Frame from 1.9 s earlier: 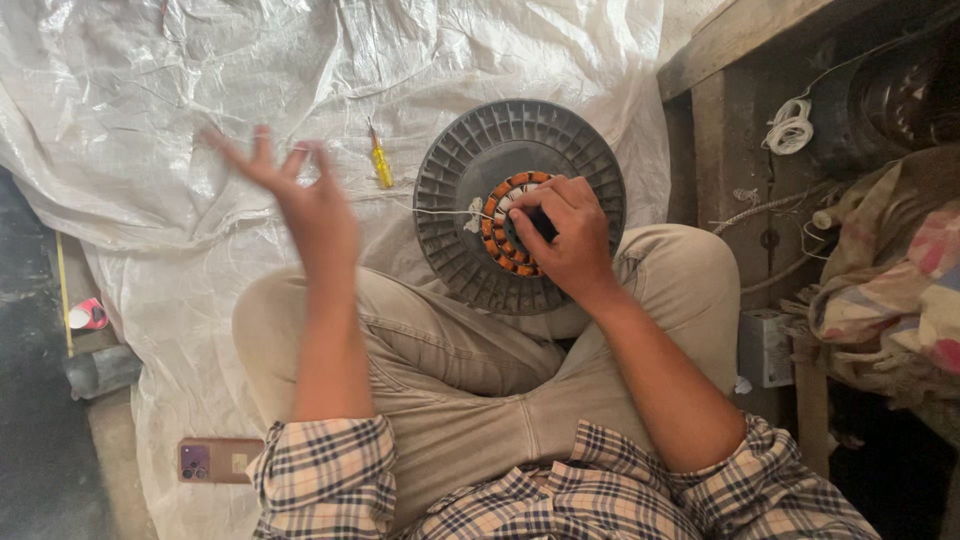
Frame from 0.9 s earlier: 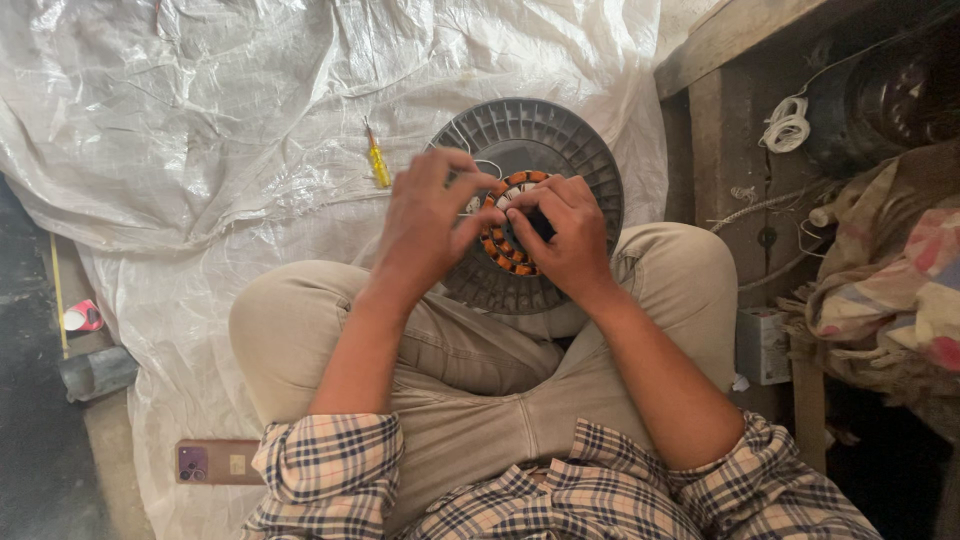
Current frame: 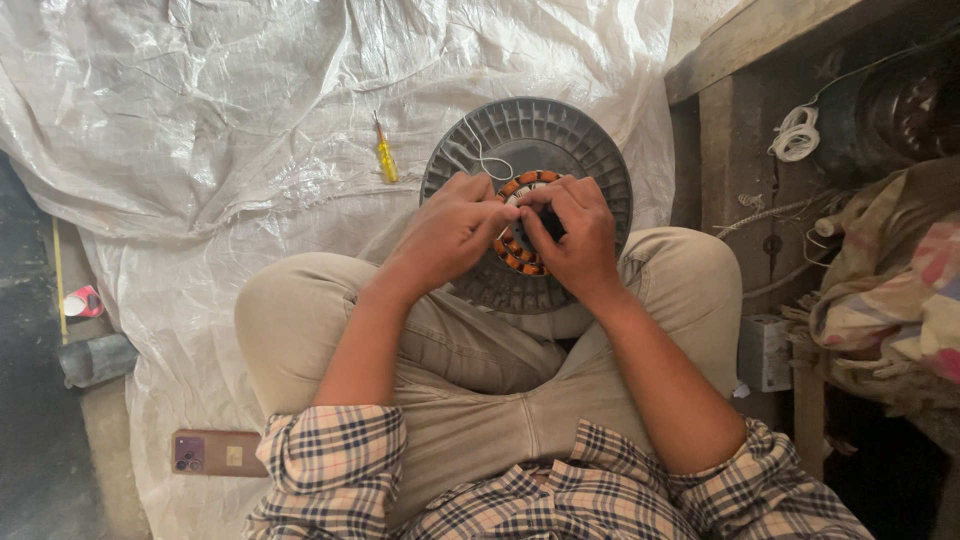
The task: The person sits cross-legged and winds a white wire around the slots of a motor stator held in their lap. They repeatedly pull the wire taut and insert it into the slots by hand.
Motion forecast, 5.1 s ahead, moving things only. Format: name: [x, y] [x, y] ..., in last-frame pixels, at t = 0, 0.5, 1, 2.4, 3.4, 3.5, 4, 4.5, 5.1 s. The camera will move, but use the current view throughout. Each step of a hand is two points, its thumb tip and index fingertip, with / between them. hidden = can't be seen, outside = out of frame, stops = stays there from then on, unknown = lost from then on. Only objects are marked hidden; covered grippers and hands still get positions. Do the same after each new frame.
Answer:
white wire: [482, 159] [429, 209] [514, 204] [511, 205] [448, 222] [412, 212] [430, 212] [431, 214] [511, 218]
left hand: [508, 210]/[495, 234] [199, 132]/[150, 129] [509, 226]/[503, 219] [515, 250]/[505, 230] [355, 133]/[374, 219] [258, 125]/[297, 208] [360, 160]/[338, 140] [384, 159]/[367, 185] [512, 232]/[507, 210]
right hand: [525, 210]/[529, 201] [524, 213]/[526, 206] [525, 209]/[526, 201] [521, 213]/[523, 203] [595, 225]/[576, 258] [645, 198]/[599, 249] [525, 223]/[530, 198] [516, 224]/[512, 192] [535, 208]/[540, 181]

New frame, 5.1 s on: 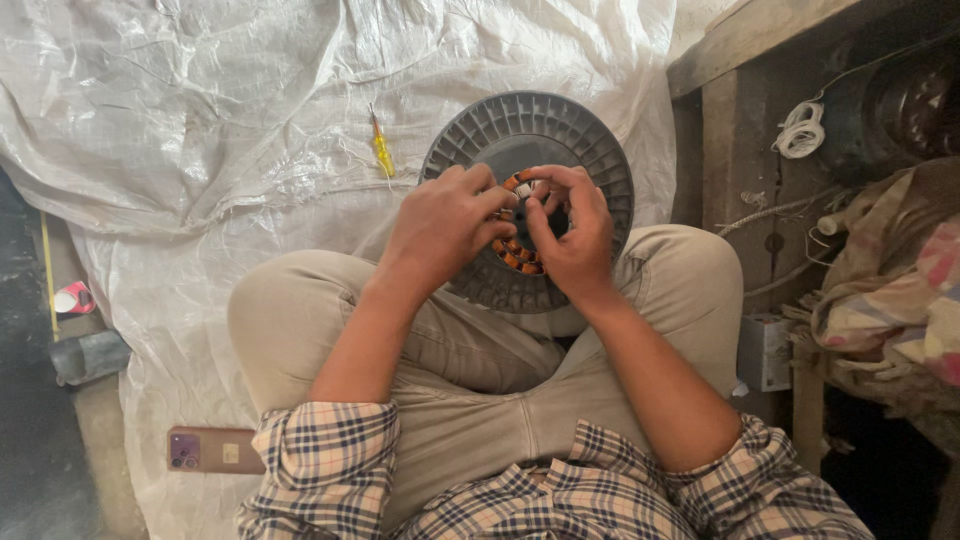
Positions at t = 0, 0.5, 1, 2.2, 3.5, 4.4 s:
white wire: [507, 212] [500, 222] [516, 210] [517, 196] [425, 205] [502, 201]
left hand: [508, 227]/[503, 204] [504, 209]/[482, 203] [510, 202]/[504, 229] [509, 221]/[502, 217] [264, 101]/[172, 105] [486, 206]/[495, 201]
right hand: [531, 202]/[537, 174] [526, 208]/[524, 194] [529, 208]/[530, 192] [528, 202]/[527, 188] [522, 203]/[520, 193] [528, 201]/[525, 186]

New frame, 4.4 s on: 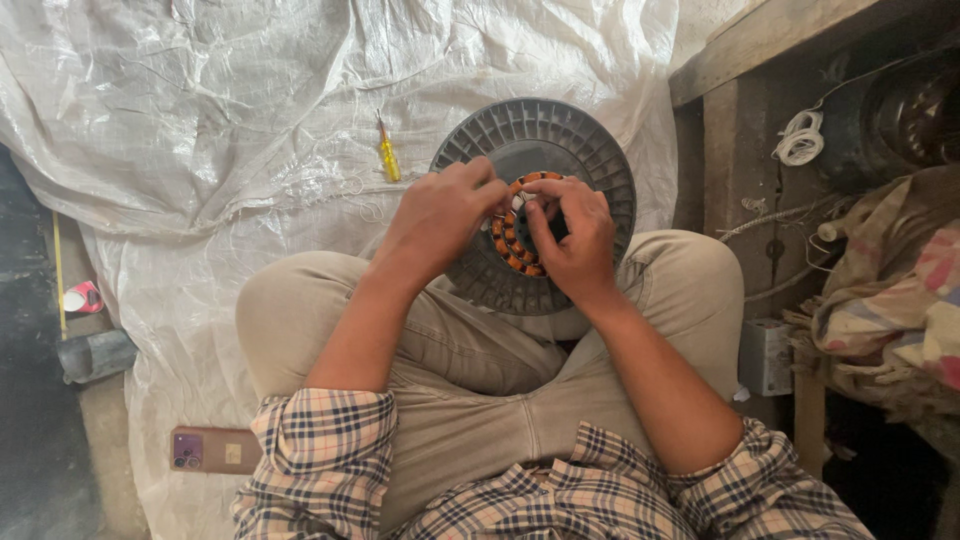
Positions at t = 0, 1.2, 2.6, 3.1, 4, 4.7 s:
white wire: [507, 204] [514, 199] [414, 204] [432, 205] [522, 196] [525, 193]
left hand: [491, 209]/[500, 204] [511, 207]/[496, 199] [249, 112]/[211, 115] [382, 119]/[315, 72] [511, 211]/[507, 205] [512, 210]/[506, 200]
right hand: [532, 204]/[530, 189] [525, 209]/[521, 191] [689, 158]/[671, 113] [522, 214]/[523, 187] [536, 204]/[545, 160] [543, 198]/[557, 157]

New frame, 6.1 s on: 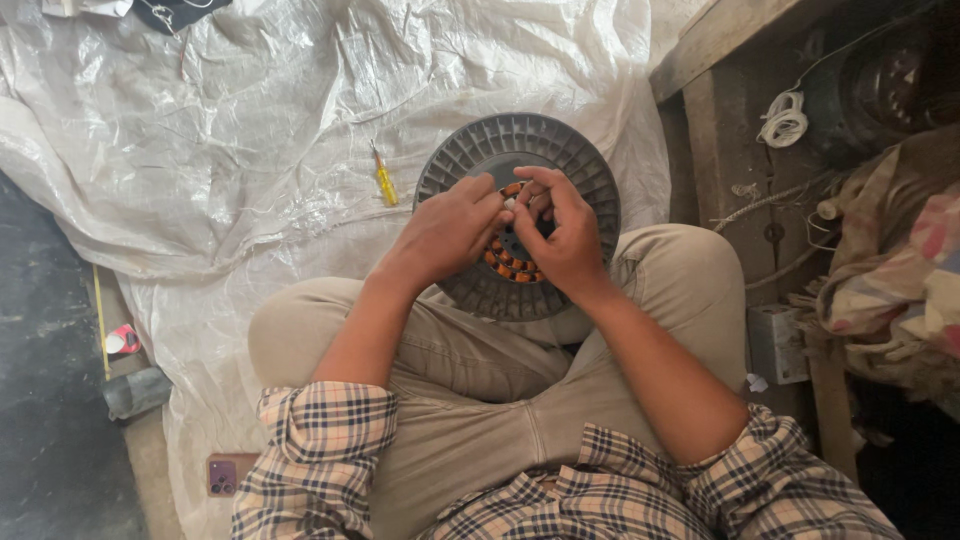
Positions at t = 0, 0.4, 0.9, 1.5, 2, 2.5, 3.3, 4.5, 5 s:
white wire: [510, 202] [410, 231] [374, 212] [430, 212] [490, 208] [501, 208] [482, 223] [488, 229] [482, 222]
left hand: [510, 220]/[492, 217] [290, 150]/[328, 230] [167, 134]/[204, 184] [427, 184]/[429, 177] [483, 221]/[483, 210] [490, 215]/[483, 206] [495, 248]/[481, 220] [490, 216]/[478, 207] [487, 204]/[477, 203]
right hand: [519, 210]/[521, 174] [482, 259]/[491, 234] [695, 155]/[654, 137] [501, 226]/[502, 179] [499, 228]/[499, 180] [519, 213]/[536, 167] [517, 212]/[505, 195] [498, 222]/[510, 238] [487, 225]/[505, 225]

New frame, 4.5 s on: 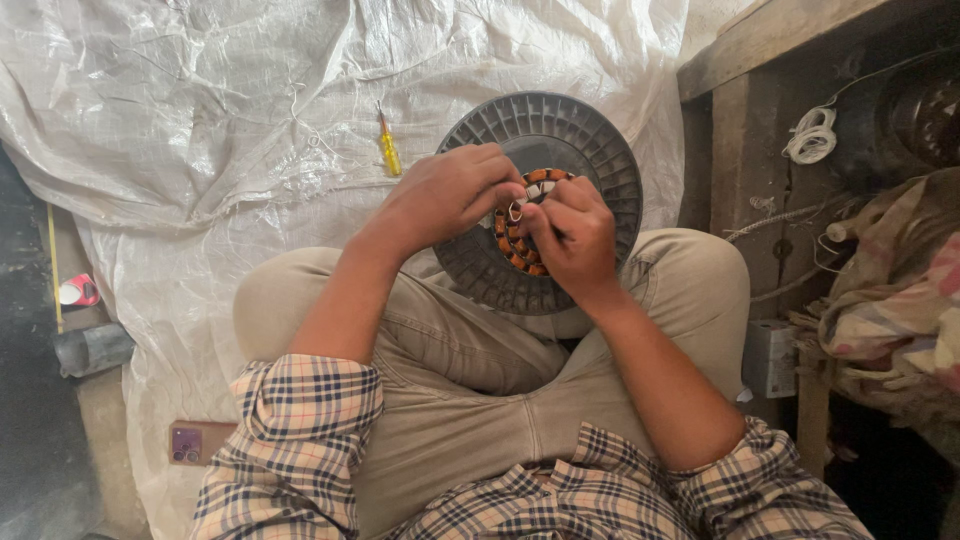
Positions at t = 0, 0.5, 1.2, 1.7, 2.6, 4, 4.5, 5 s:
white wire: [514, 210] [509, 202] [508, 203] [516, 199] [520, 199] [437, 163] [436, 178] [305, 127]
left hand: [520, 197]/[507, 186] [518, 184]/[505, 182] [511, 188]/[508, 173] [513, 210]/[500, 195] [516, 192]/[515, 173] [228, 54]/[251, 51] [269, 101]/[268, 103] [513, 207]/[514, 194]
right hand: [526, 204]/[535, 222] [514, 206]/[532, 208] [508, 215]/[530, 221] [495, 226]/[524, 194] [507, 214]/[533, 208] [547, 218]/[550, 248] [522, 215]/[576, 134] [520, 212]/[553, 146]

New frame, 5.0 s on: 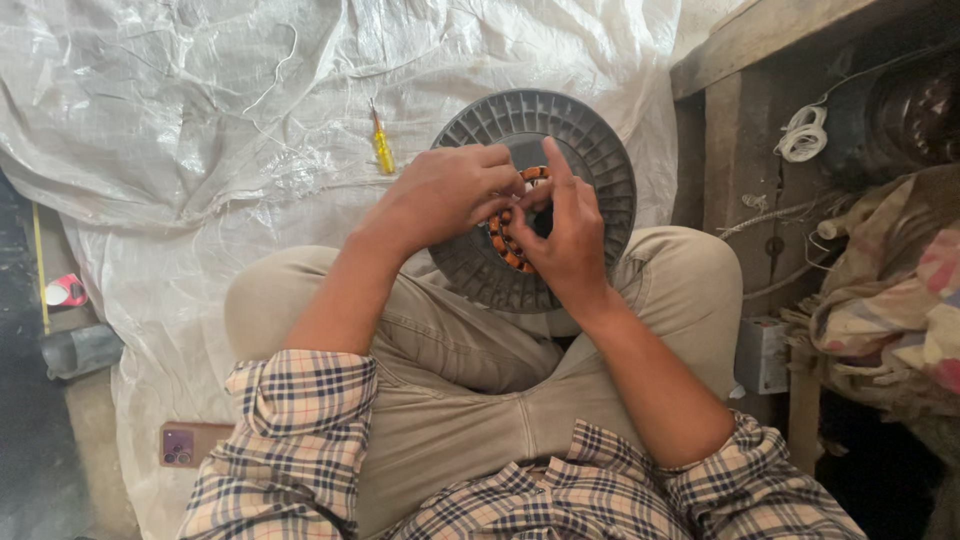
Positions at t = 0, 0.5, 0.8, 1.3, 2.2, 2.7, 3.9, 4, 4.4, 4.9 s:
white wire: [300, 120] [295, 129] [491, 191] [502, 202] [432, 158] [428, 180] [348, 132] [349, 131] [351, 131] [343, 132]
left hand: [509, 203]/[511, 190] [518, 195]/[516, 177] [500, 179]/[500, 163] [514, 168]/[492, 187] [257, 34]/[281, 24] [363, 90]/[314, 55] [511, 201]/[508, 190] [511, 201]/[506, 189] [516, 198]/[507, 184] [518, 207]/[516, 197]
right hand: [517, 208]/[550, 142] [532, 196]/[540, 174] [517, 199]/[522, 197] [511, 212]/[518, 207] [604, 201]/[592, 200] [520, 208]/[536, 172] [523, 210]/[537, 166] [522, 209]/[536, 165] [532, 206]/[559, 159] [534, 197]/[546, 158]

